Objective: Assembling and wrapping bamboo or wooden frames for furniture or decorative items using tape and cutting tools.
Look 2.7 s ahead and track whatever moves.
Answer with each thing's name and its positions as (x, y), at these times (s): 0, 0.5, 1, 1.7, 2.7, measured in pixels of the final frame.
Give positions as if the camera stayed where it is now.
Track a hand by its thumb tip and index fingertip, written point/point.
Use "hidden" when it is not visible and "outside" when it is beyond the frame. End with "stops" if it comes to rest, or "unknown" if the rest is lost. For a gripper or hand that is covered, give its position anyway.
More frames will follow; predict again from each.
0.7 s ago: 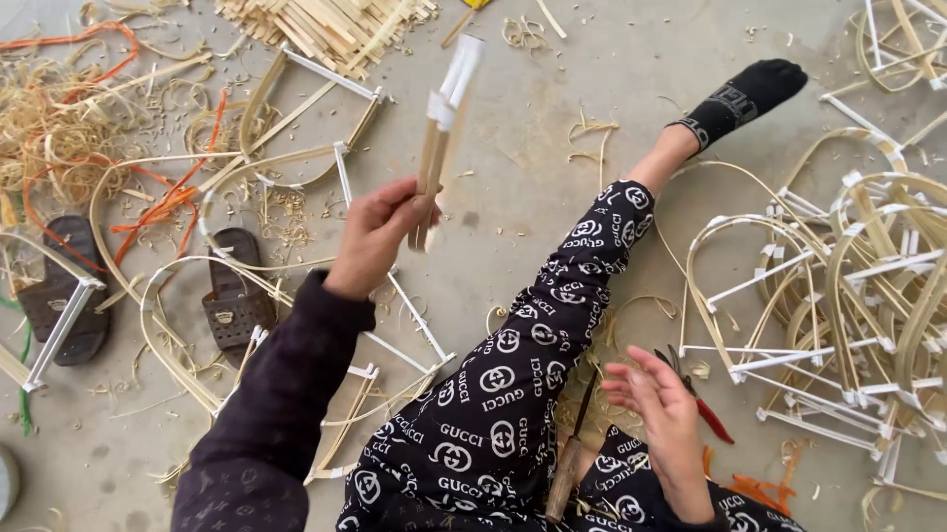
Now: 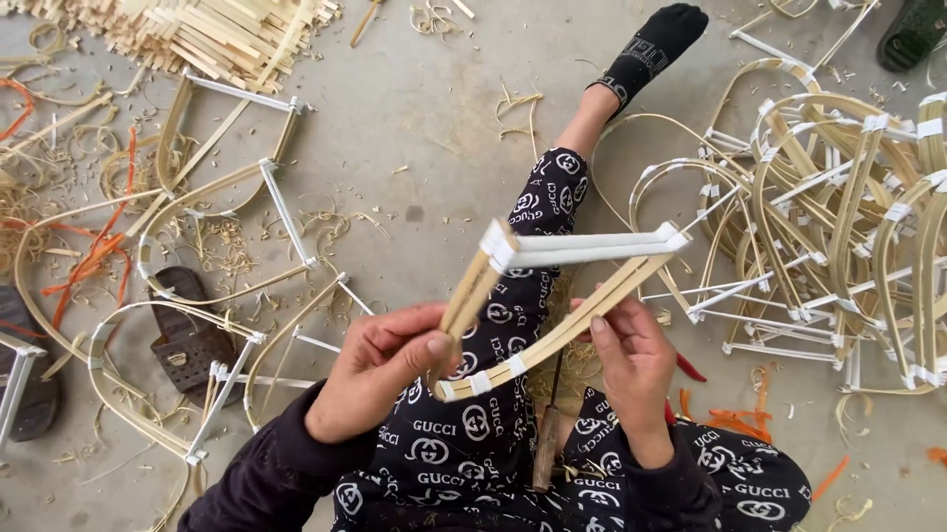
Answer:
U-shaped bamboo frame with white crossbar: (550, 303) (518, 320) (541, 323) hidden hidden
U-shaped bamboo frame with white crossbar: (226, 236) (226, 236) (226, 236) (224, 233) (568, 328)
left hand: (444, 343)/(473, 327) (425, 285)/(433, 239) (449, 286)/(460, 239) (277, 260)/(279, 251) (430, 313)/(429, 251)
right hand: (597, 321)/(599, 288) (559, 415)/(586, 374) (567, 451)/(572, 420) (666, 327)/(662, 308) (591, 381)/(595, 335)

